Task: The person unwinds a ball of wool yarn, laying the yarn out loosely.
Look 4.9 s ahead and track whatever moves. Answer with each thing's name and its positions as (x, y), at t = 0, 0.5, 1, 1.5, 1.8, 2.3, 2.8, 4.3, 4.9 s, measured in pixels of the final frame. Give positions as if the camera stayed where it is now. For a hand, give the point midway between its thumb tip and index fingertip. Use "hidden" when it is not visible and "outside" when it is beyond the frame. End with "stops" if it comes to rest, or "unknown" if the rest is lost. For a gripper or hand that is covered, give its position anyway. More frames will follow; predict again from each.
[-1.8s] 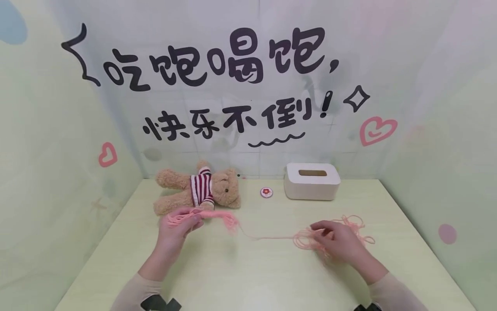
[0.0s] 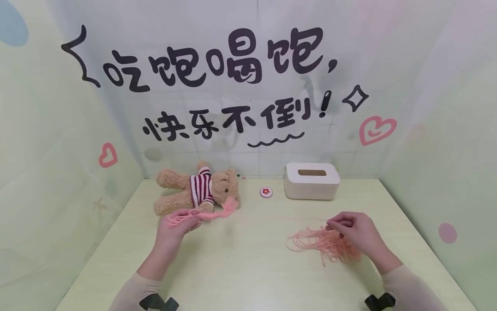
pink wool yarn skein: (202, 215) (195, 214) (220, 223) (226, 225) (225, 223) (219, 219) (195, 209) (223, 222) (220, 222)
left hand: (198, 215) (191, 214) (215, 223) (221, 224) (219, 223) (213, 218) (190, 206) (217, 221) (215, 221)
right hand: (330, 226) (343, 217) (292, 223) (260, 242) (262, 253) (274, 253) (329, 236) (262, 235) (269, 250)

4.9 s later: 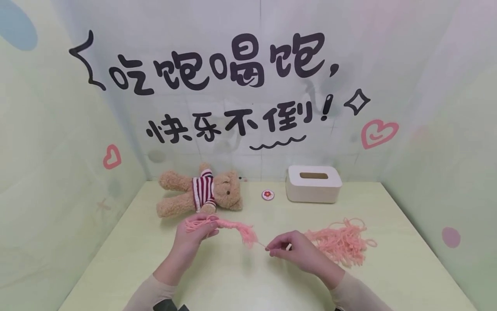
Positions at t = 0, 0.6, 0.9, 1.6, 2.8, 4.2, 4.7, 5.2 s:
pink wool yarn skein: (222, 224) (208, 221) (191, 218) (205, 220) (231, 226) (191, 211) (221, 221) (216, 222)
left hand: (217, 222) (204, 220) (191, 217) (201, 220) (225, 228) (188, 212) (215, 222) (213, 222)
right hand: (271, 252) (309, 250) (333, 244) (314, 230) (257, 240) (350, 232) (280, 236) (266, 247)

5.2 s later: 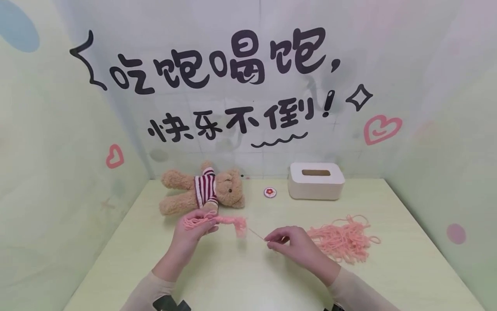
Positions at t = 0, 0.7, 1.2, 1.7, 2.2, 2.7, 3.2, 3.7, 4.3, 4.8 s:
pink wool yarn skein: (217, 220) (203, 219) (187, 212) (210, 214) (224, 220) (220, 218) (206, 217) (189, 215) (205, 215) (223, 220)
left hand: (215, 220) (202, 218) (184, 211) (205, 216) (220, 221) (217, 218) (201, 218) (187, 212) (201, 219) (218, 226)
right hand: (268, 245) (325, 228) (357, 221) (310, 220) (256, 232) (263, 233) (316, 231) (353, 227) (344, 221) (274, 230)

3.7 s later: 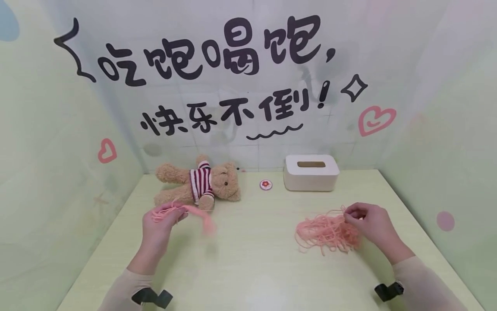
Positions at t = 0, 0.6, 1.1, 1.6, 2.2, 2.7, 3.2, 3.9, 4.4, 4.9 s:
pink wool yarn skein: (185, 209) (201, 209) (219, 213) (221, 214) (203, 205) (176, 198) (211, 208) (215, 209) (187, 200) (171, 194)
left hand: (182, 206) (196, 213) (214, 220) (219, 216) (199, 208) (177, 196) (206, 209) (207, 210) (186, 198) (168, 189)
right hand: (348, 217) (339, 212) (270, 222) (261, 229) (316, 213) (341, 216) (298, 216) (274, 226) (321, 221) (347, 216)

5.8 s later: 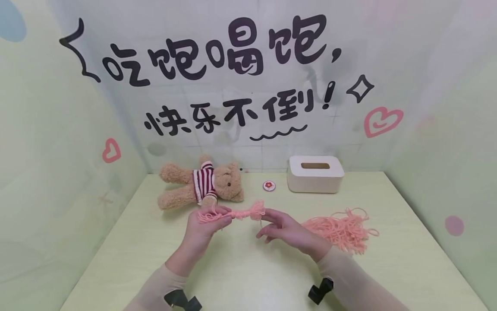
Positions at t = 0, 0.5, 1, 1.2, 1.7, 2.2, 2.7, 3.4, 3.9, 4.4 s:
pink wool yarn skein: (231, 214) (218, 213) (204, 205) (190, 202) (193, 203) (219, 208) (201, 209) (178, 202) (215, 206) (214, 207)
left hand: (229, 217) (220, 214) (202, 207) (187, 201) (187, 204) (213, 209) (199, 209) (176, 200) (211, 206) (213, 207)
right hand: (262, 222) (280, 229) (324, 215) (343, 215) (339, 212) (262, 220) (305, 214) (362, 215) (281, 222) (272, 226)

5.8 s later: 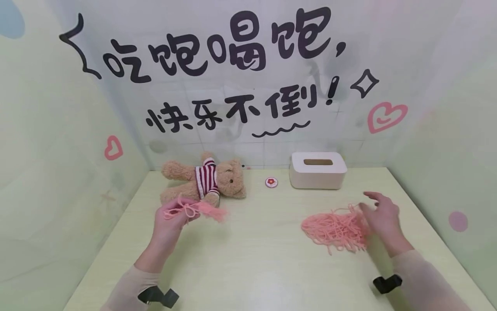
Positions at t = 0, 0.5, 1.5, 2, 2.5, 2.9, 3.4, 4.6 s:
pink wool yarn skein: (197, 208) (239, 219) (236, 208) (206, 202) (183, 200) (216, 209) (240, 221) (248, 224)
left hand: (196, 206) (242, 216) (239, 212) (205, 201) (181, 194) (216, 207) (239, 219) (248, 222)
right hand: (362, 199) (260, 226) (274, 216) (318, 216) (361, 211) (314, 211) (259, 231) (259, 235)

